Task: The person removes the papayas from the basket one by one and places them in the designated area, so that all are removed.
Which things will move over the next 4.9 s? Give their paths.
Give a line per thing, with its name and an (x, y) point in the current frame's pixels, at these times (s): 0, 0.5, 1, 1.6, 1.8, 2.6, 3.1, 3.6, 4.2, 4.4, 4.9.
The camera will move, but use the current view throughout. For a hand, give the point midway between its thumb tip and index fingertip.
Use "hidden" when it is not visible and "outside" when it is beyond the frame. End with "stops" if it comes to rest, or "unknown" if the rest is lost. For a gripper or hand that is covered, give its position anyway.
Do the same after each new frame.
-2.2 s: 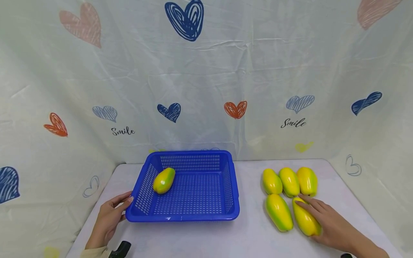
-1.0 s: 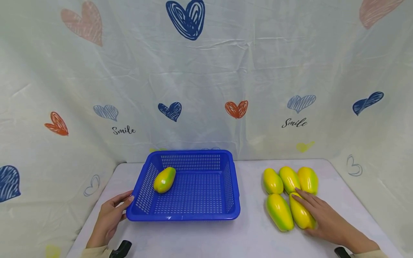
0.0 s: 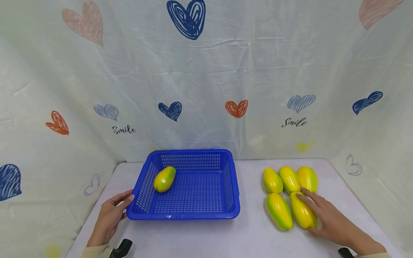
right hand: (301, 217) (305, 218) (302, 217) (305, 219) (306, 219) (296, 206) (268, 193) (236, 189) (197, 183) (188, 183) (172, 182)

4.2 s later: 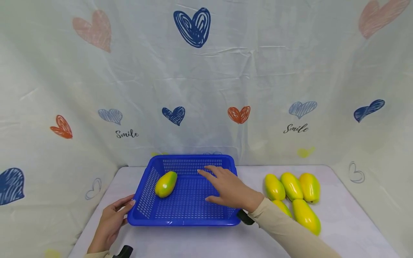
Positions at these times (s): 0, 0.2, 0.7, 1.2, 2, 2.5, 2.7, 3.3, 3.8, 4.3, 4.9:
yellow-green papaya: (166, 184) (166, 184) (166, 184) (166, 184) (165, 184) (168, 188) (169, 191) (177, 197) (185, 200) (190, 201) (196, 201)
right hand: (199, 188) (190, 187) (174, 186) (166, 185) (159, 188) (162, 191) (163, 195) (172, 201) (179, 204) (185, 205) (190, 204)

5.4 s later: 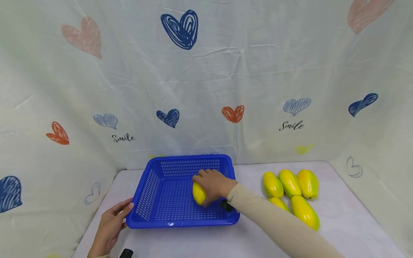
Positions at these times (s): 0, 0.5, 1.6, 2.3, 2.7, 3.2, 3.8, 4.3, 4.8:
yellow-green papaya: (201, 192) (206, 186) (238, 190) (267, 184) (285, 187) (304, 190) (322, 194) (330, 200) (331, 210)
right hand: (195, 196) (201, 192) (234, 196) (264, 192) (282, 194) (302, 199) (321, 202) (328, 207) (328, 218)

